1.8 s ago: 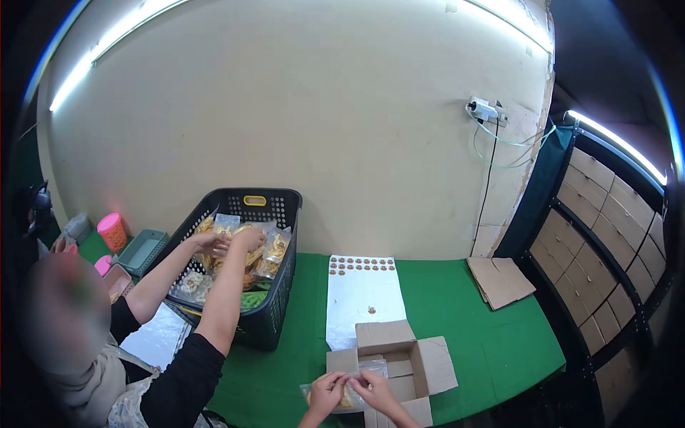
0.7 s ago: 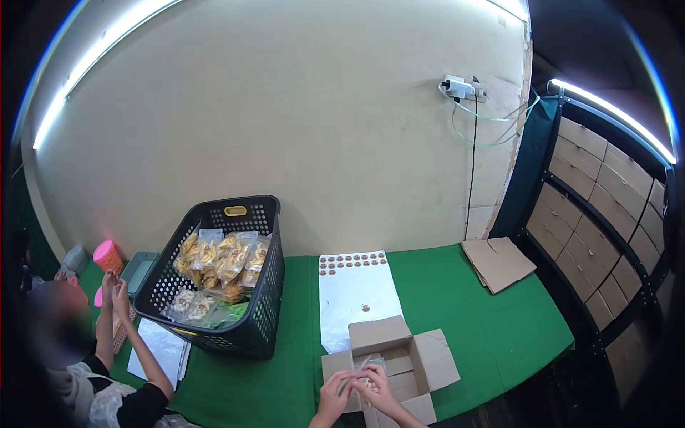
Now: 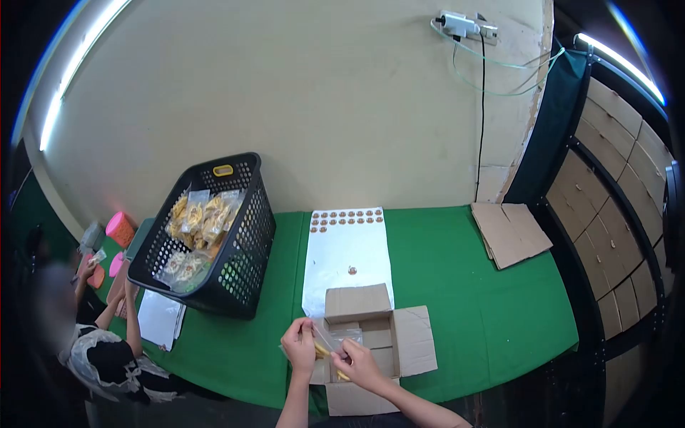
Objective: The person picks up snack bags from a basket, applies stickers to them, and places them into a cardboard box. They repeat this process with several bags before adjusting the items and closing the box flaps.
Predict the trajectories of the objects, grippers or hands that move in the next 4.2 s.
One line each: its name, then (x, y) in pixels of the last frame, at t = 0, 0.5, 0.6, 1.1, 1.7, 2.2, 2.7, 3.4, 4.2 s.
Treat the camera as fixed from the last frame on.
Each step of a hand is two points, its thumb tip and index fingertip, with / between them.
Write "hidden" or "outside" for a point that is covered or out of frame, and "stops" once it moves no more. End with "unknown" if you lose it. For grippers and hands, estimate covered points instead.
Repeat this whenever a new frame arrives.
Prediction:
clear bag of yellow snack sticks: (324, 349) (368, 348) (371, 345) (359, 357) (353, 358) (356, 353) (357, 357) (364, 352) (364, 352)
clear bag of yellow snack sticks: hidden hidden hidden hidden hidden hidden hidden (196, 226) (224, 221)
left hand: (308, 320)/(312, 325) (345, 324)/(353, 323) (345, 328)/(353, 324) (345, 361)/(342, 344) (348, 364)/(343, 347) (351, 368)/(346, 352) (172, 297)/(167, 291) (185, 297)/(188, 292) unknown
right hand: (333, 356)/(344, 356) (379, 349)/(379, 347) (382, 344)/(382, 343) (367, 353)/(377, 343) (357, 365)/(354, 349) (354, 369)/(355, 348) (342, 345)/(344, 334) (188, 224)/(192, 224) (210, 225)/(217, 222)

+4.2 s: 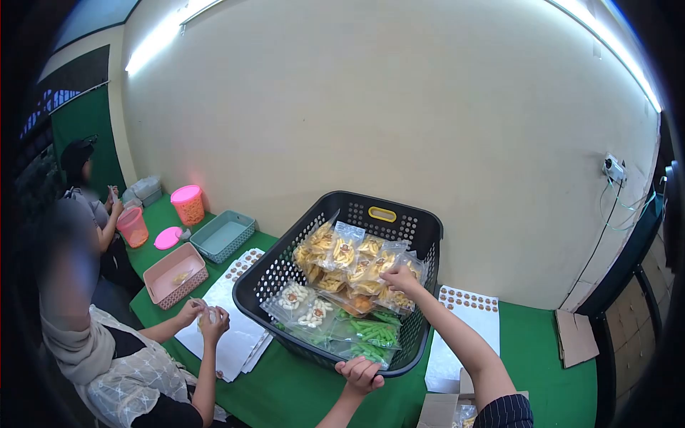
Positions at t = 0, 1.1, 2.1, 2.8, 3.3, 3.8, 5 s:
clear bag of yellow snack sticks: (400, 280) (472, 409) (528, 397) (534, 393) (537, 401) (525, 409) (529, 408)
right hand: (381, 278)/(385, 277) (464, 425)/(465, 414) (529, 406)/(527, 404) (536, 403)/(533, 407) (543, 411)/(540, 409) (530, 417)/(526, 414) (536, 408)/(529, 408)

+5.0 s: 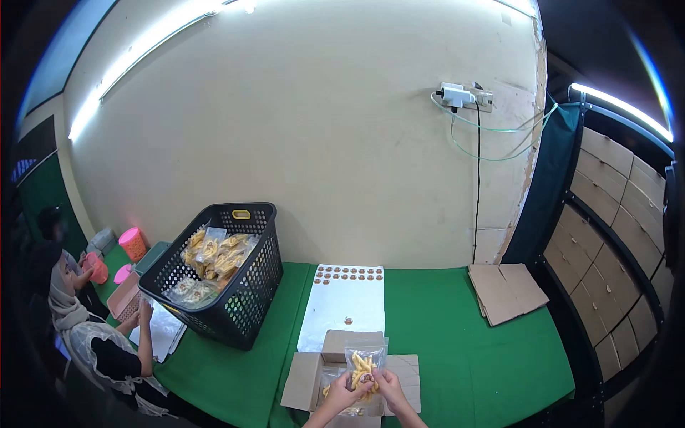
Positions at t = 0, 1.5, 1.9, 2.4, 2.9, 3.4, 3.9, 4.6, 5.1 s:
clear bag of yellow snack sticks: (364, 371) (339, 380) (325, 370) (318, 376) (302, 372) (309, 371) (304, 375) (284, 374) (301, 378)
left hand: (370, 382)/(362, 377) (336, 380)/(336, 381) (322, 370)/(324, 369) (312, 373)/(312, 379) (294, 371)/(297, 376) (308, 379)/(306, 375) (302, 386)/(304, 380) (282, 379)/(282, 376) (296, 388)/(296, 382)
right hand: (372, 372)/(368, 373) (345, 380)/(340, 376) (329, 366)/(325, 368) (324, 374)/(322, 380) (308, 384)/(310, 384) (315, 379)/(314, 383) (308, 381)/(313, 386) (282, 383)/(293, 379) (308, 382)/(310, 382)

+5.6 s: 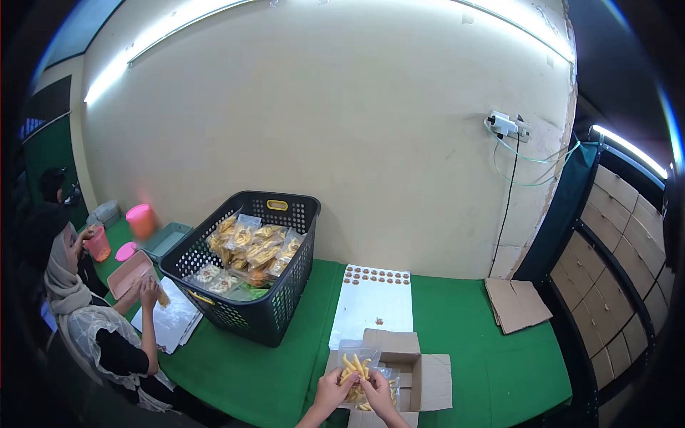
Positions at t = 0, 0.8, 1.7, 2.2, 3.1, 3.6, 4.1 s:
clear bag of yellow snack sticks: (356, 373) (347, 381) (335, 394) (321, 390) (355, 391) (344, 397) (341, 380)
left hand: (358, 374)/(350, 373) (345, 381)/(346, 383) (336, 380)/(332, 381) (317, 370)/(316, 377) (351, 390)/(351, 385) (338, 371)/(337, 374) (333, 354)/(335, 361)
right hand: (362, 380)/(361, 376) (351, 393)/(355, 384) (342, 378)/(350, 379) (346, 395)/(355, 396) (366, 383)/(374, 378) (348, 393)/(356, 392) (352, 391)/(355, 396)

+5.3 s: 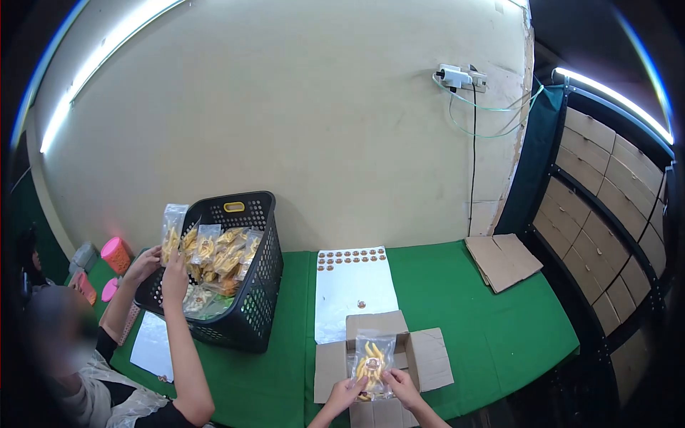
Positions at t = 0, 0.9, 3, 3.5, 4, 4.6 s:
clear bag of yellow snack sticks: (372, 365) (385, 376) hidden hidden hidden hidden
left hand: (367, 379)/(365, 389) (381, 393)/(379, 374) unknown
right hand: (383, 374)/(379, 376) (399, 386)/(398, 365) unknown

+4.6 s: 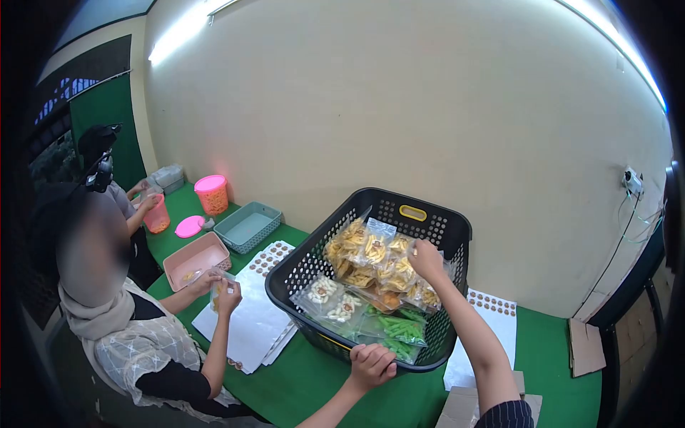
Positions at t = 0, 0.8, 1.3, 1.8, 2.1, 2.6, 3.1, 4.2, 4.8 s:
clear bag of yellow snack sticks: (415, 270) (416, 261) (506, 314) (493, 427) (521, 421) (534, 419) (543, 414) (521, 420) (525, 423)
left hand: (395, 362)/(394, 358) (395, 364)/(395, 357) (394, 361)/(392, 356) (405, 369)/(399, 356) (501, 427)/(497, 417) (534, 427)/(526, 427) (540, 423)/(532, 424) (527, 419)/(516, 423) (527, 423)/(522, 424)
right hand: (410, 255)/(417, 250) (415, 256)/(427, 262) (507, 332)/(510, 327) outside outside/(521, 423) (537, 424)/(533, 421) (549, 415)/(545, 417) (527, 421)/(522, 424) (535, 421)/(529, 424)

